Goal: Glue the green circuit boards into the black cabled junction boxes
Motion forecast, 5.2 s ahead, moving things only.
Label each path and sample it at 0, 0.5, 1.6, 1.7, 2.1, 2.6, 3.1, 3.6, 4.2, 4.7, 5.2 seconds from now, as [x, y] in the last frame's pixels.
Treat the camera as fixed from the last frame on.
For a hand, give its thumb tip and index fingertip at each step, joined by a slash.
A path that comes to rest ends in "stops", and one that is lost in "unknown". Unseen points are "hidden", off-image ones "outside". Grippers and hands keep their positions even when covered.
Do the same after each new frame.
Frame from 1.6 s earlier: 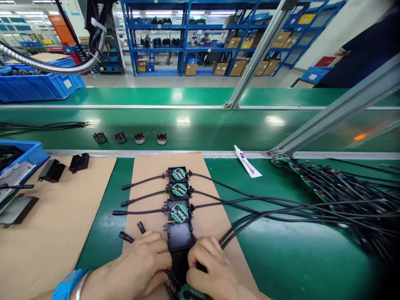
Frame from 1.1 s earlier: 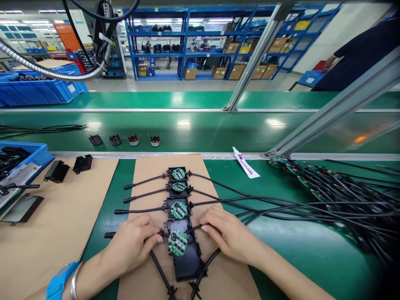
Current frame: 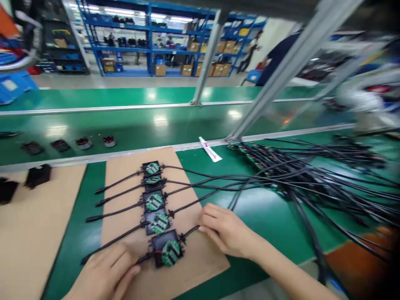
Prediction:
white glue tube: [210, 151] [210, 151] [189, 158] [180, 158] [150, 152] [154, 173] [150, 172] [157, 128] [144, 142] [146, 142] [151, 143]
right hand: [202, 226]/[204, 234] [197, 211]/[194, 213] [181, 156]/[188, 156] [174, 151]/[180, 154] [155, 174]/[157, 186] [156, 178]/[158, 189] [160, 171]/[158, 177] [144, 135]/[139, 138] [141, 130]/[144, 142] [143, 131]/[145, 143] [148, 132]/[150, 145]

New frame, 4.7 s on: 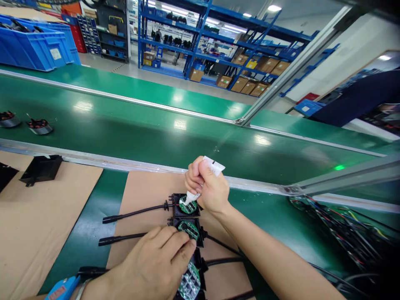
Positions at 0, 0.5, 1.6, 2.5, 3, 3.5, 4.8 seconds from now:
white glue tube: [204, 179] [214, 186] [214, 208] [227, 219] [226, 217] [251, 260] [237, 281]
left hand: [184, 262]/[196, 243] [183, 267]/[193, 249] [176, 282]/[187, 248] [169, 279]/[186, 250] [167, 273]/[188, 249] outside/[177, 297] outside/[183, 298]
right hand: [203, 158]/[197, 176] [215, 165]/[207, 184] [222, 189]/[213, 214] [231, 202]/[222, 227] [233, 198]/[222, 220] [272, 235]/[253, 265] [242, 257]/[231, 288]

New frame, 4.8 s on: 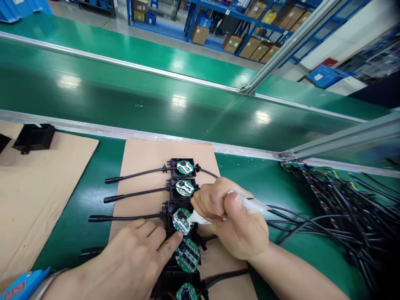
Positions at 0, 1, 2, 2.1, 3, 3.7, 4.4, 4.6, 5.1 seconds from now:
white glue tube: [228, 211] [211, 265] [221, 261] [225, 262] outside outside outside outside outside
left hand: [155, 258]/[181, 234] [162, 297]/[183, 270] [158, 297]/[181, 271] outside/[180, 273] outside outside outside outside outside
right hand: [236, 191]/[222, 217] [215, 241]/[207, 268] [231, 242]/[222, 268] [237, 242]/[226, 266] unknown

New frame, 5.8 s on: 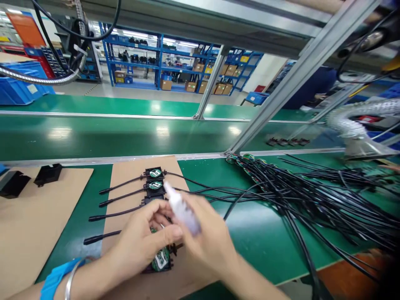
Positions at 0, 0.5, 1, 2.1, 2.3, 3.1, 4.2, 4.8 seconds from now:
white glue tube: [182, 210] [203, 163] [206, 167] stops
round green circuit board with black cables: [161, 258] [161, 258] [161, 246] [151, 251] [151, 250] [152, 250] [155, 249] [157, 249]
left hand: [177, 231]/[172, 218] [129, 267]/[139, 250] [130, 261]/[133, 266] [132, 248]/[139, 250] [135, 247]/[137, 258] [123, 273]/[145, 247] [144, 271]/[157, 262] [141, 281]/[165, 250]
right hand: [182, 211]/[181, 190] [199, 168]/[202, 164] [196, 254]/[182, 254] [169, 279]/[152, 257] [168, 276]/[152, 254] [164, 279]/[152, 256] [176, 246]/[176, 258] [175, 246]/[173, 253]

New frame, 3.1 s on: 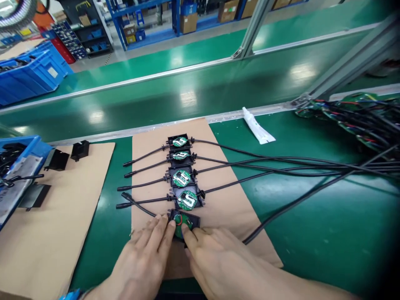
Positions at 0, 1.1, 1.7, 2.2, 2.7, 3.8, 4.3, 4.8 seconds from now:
left hand: [153, 244]/[173, 223] [174, 246]/[189, 240] [172, 252]/[198, 229] [165, 210]/[173, 203] [166, 202]/[168, 209] [168, 195]/[166, 208] [161, 210]/[174, 191] [163, 215]/[178, 194]
right hand: [197, 256]/[183, 231] [211, 227]/[212, 240] [210, 227]/[208, 233] [216, 195]/[206, 191] [235, 210]/[215, 213] [197, 205]/[190, 203] [195, 207]/[190, 204] [201, 212]/[191, 204]

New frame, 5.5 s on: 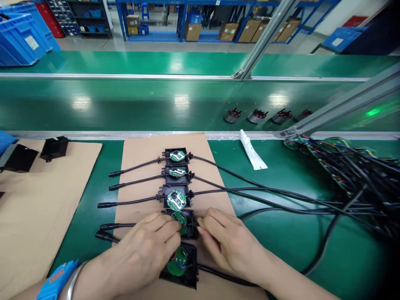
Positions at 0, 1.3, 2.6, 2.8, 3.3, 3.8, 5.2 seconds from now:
left hand: [167, 244]/[181, 242] [175, 245]/[190, 226] [158, 196]/[161, 199] [159, 193]/[157, 204] [156, 194]/[152, 208] [148, 204]/[162, 192] [164, 209]/[178, 205]
right hand: [206, 229]/[208, 241] [206, 226]/[205, 236] [186, 211]/[177, 202] [186, 210]/[178, 201] [184, 211]/[179, 208] [184, 211]/[177, 206] [192, 199]/[192, 206]

